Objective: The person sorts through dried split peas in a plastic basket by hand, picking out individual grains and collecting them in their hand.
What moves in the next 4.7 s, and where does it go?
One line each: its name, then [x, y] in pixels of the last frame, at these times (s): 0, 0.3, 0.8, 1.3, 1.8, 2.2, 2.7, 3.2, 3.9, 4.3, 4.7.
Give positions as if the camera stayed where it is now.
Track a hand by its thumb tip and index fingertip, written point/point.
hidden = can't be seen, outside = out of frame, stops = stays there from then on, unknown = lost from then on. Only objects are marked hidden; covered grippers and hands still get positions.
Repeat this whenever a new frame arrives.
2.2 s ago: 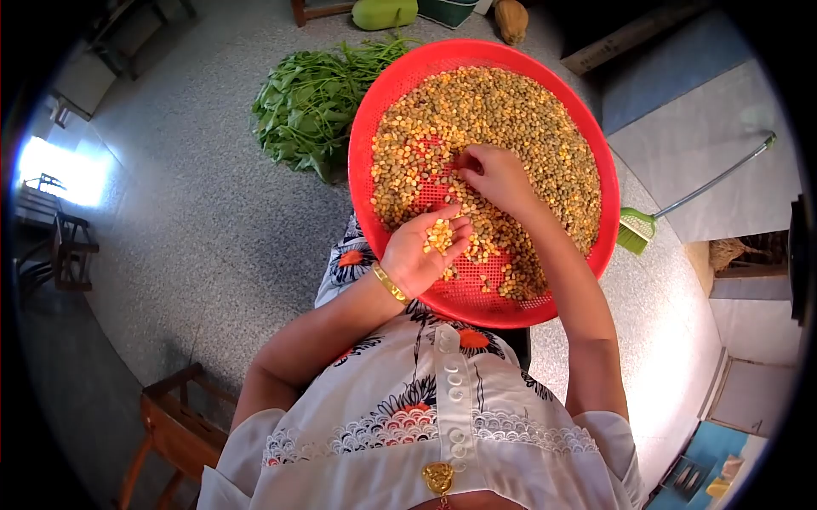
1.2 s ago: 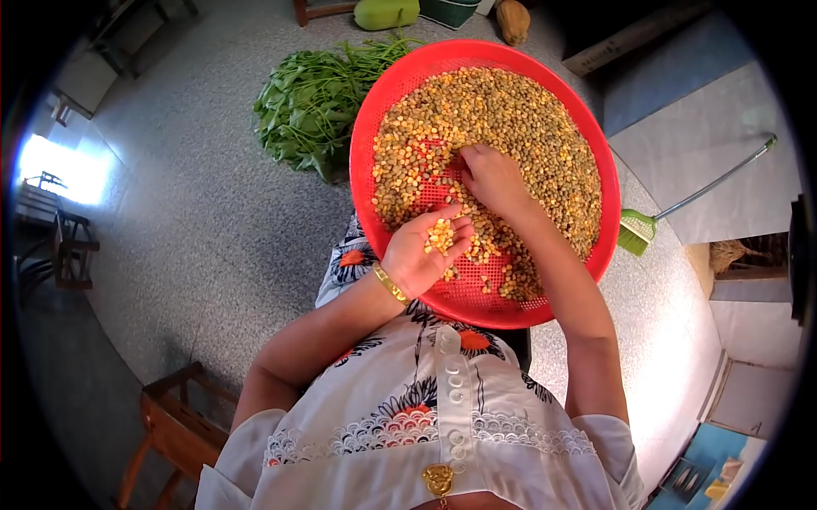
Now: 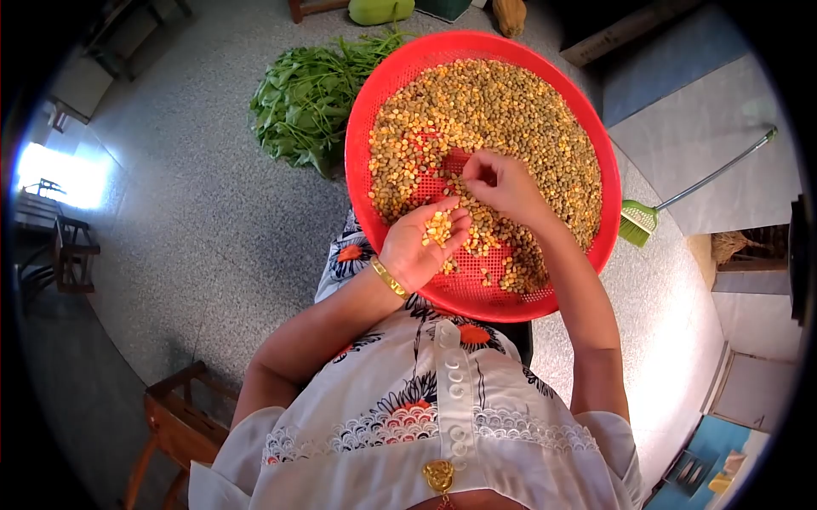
handful of yellow split peas: [438, 228] [437, 229] [437, 229] [437, 229] [437, 231] [437, 230] [435, 228] [444, 231] [582, 243] [609, 265] hidden
left hand: [436, 205]/[457, 201] [436, 206]/[457, 201] [438, 206]/[456, 202] [436, 208]/[455, 204] [438, 208]/[456, 204] [440, 208]/[456, 204] [433, 207]/[454, 203] [443, 212]/[461, 200] [450, 215]/[445, 170] [440, 203]/[451, 192] [440, 206]/[454, 200]
right hand: [466, 187]/[469, 180] [473, 168]/[478, 160] [461, 199]/[458, 194] [461, 179]/[466, 170] [474, 173]/[471, 168] [457, 171]/[461, 165] [455, 193]/[456, 186] [451, 204]/[433, 199] [592, 220]/[582, 203] [627, 255]/[622, 249] [616, 218]/[614, 210]

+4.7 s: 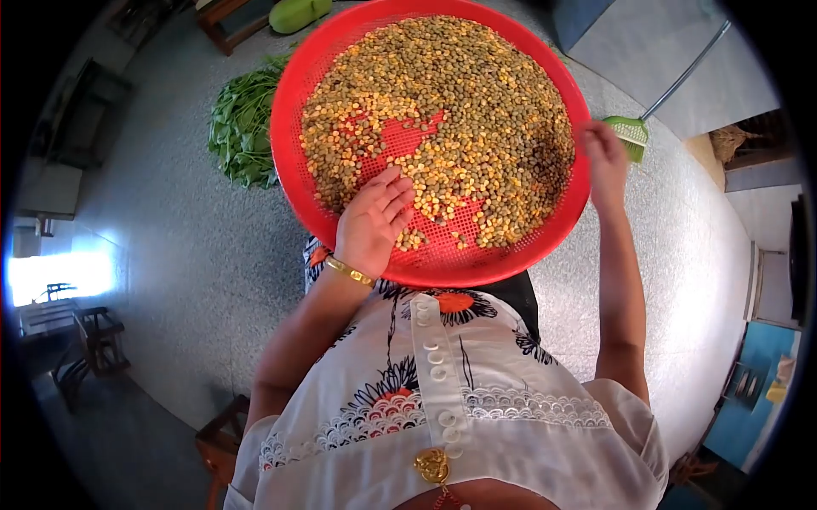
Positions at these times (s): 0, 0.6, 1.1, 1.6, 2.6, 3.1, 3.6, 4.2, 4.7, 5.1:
right hand: [584, 136]/[579, 127] [471, 143]/[472, 135] [421, 176]/[416, 179] [469, 111]/[462, 107] [428, 134]/[433, 126] [429, 128]/[428, 118] [415, 146]/[413, 138] [421, 131]/[421, 120] [417, 123]/[414, 114] [411, 124]/[409, 117]

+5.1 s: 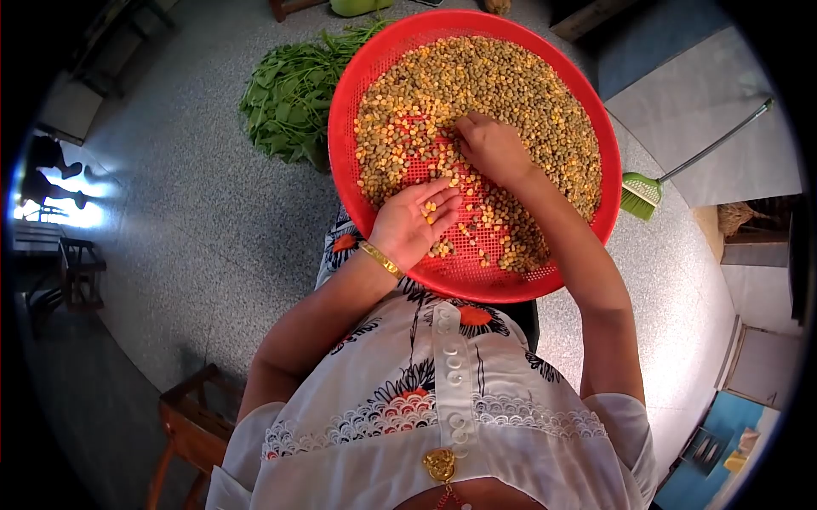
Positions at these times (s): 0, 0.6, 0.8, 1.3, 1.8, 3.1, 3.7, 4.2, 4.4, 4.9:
right hand: [468, 139]/[467, 131] [458, 144]/[459, 136] [455, 145]/[455, 134] [457, 149]/[455, 136] [449, 145]/[453, 139] [455, 157]/[454, 149] [453, 184]/[454, 172] [430, 249]/[421, 244] [418, 188]/[411, 175] [416, 142]/[410, 106]

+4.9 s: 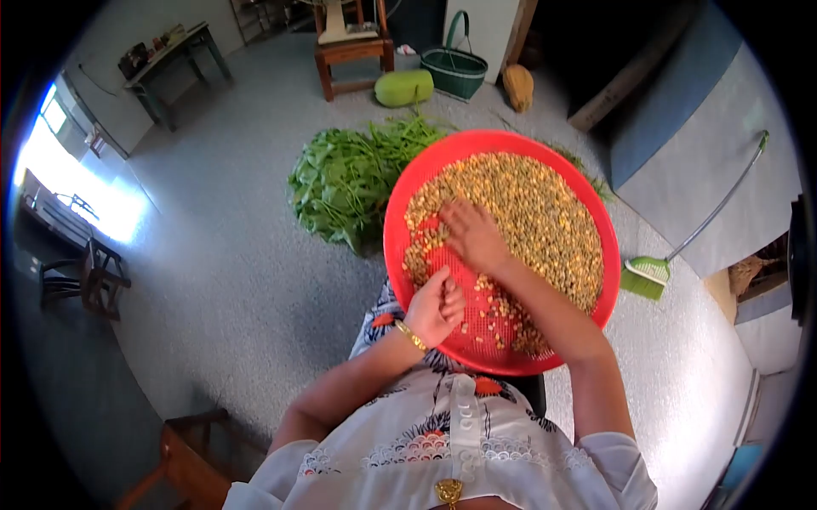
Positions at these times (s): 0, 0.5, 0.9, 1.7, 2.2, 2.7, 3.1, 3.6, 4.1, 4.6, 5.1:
left hand: [447, 269]/[444, 292] [456, 277]/[473, 276] stops
right hand: [449, 242]/[446, 211] [516, 228]/[514, 221] [475, 242]/[479, 236] [480, 248]/[480, 237] [476, 233]/[474, 228] [467, 237]/[470, 226] [468, 237]/[470, 228] [458, 229]/[459, 225] [453, 224]/[455, 217] [455, 238]/[456, 229] [472, 226]/[463, 226]

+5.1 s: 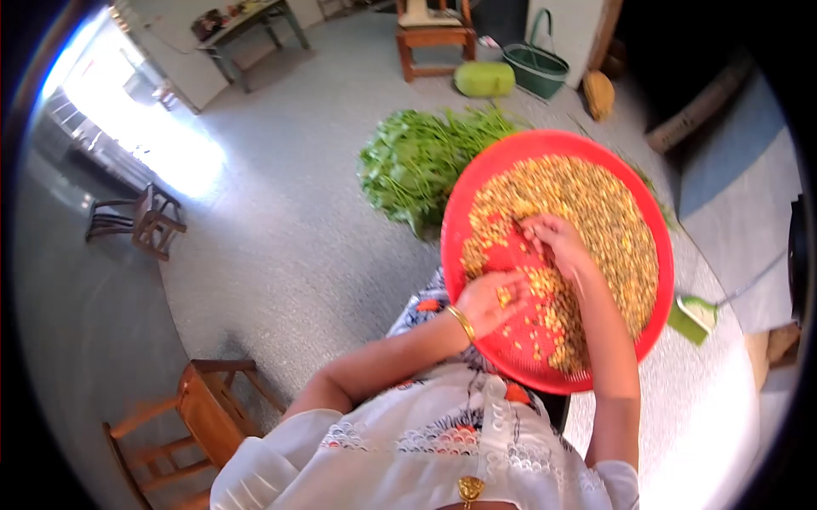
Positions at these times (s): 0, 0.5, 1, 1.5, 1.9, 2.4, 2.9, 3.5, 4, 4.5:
right hand: [534, 228]/[525, 227] [549, 223]/[546, 218] [525, 245]/[529, 238] [508, 251]/[511, 246] [510, 241]/[511, 232] [514, 241]/[518, 235] [524, 252]/[524, 240] [543, 247]/[542, 241] [541, 257]/[544, 249] [538, 268]/[542, 260]

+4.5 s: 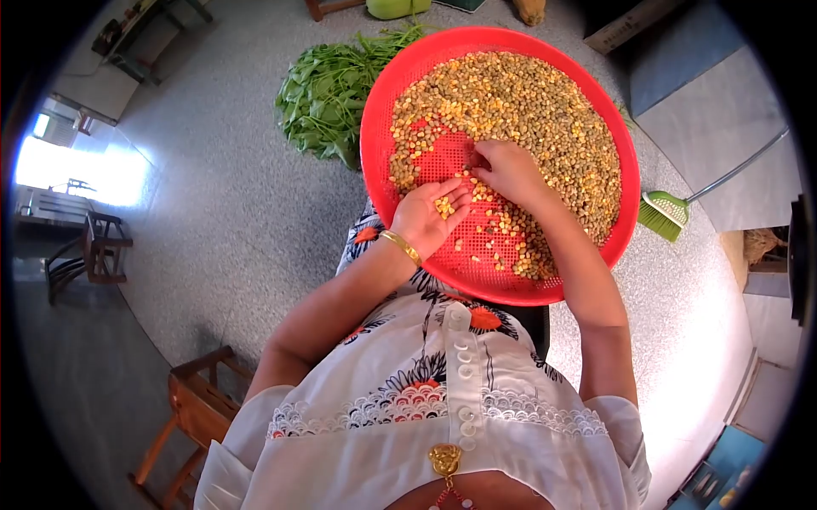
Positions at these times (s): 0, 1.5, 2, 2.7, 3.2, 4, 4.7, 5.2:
right hand: [480, 171]/[483, 161] [466, 175]/[466, 166] [488, 152]/[488, 146] [501, 169]/[502, 162] [505, 165]/[506, 159] [498, 167]/[497, 156] [491, 182]/[496, 171] [480, 165]/[479, 159]

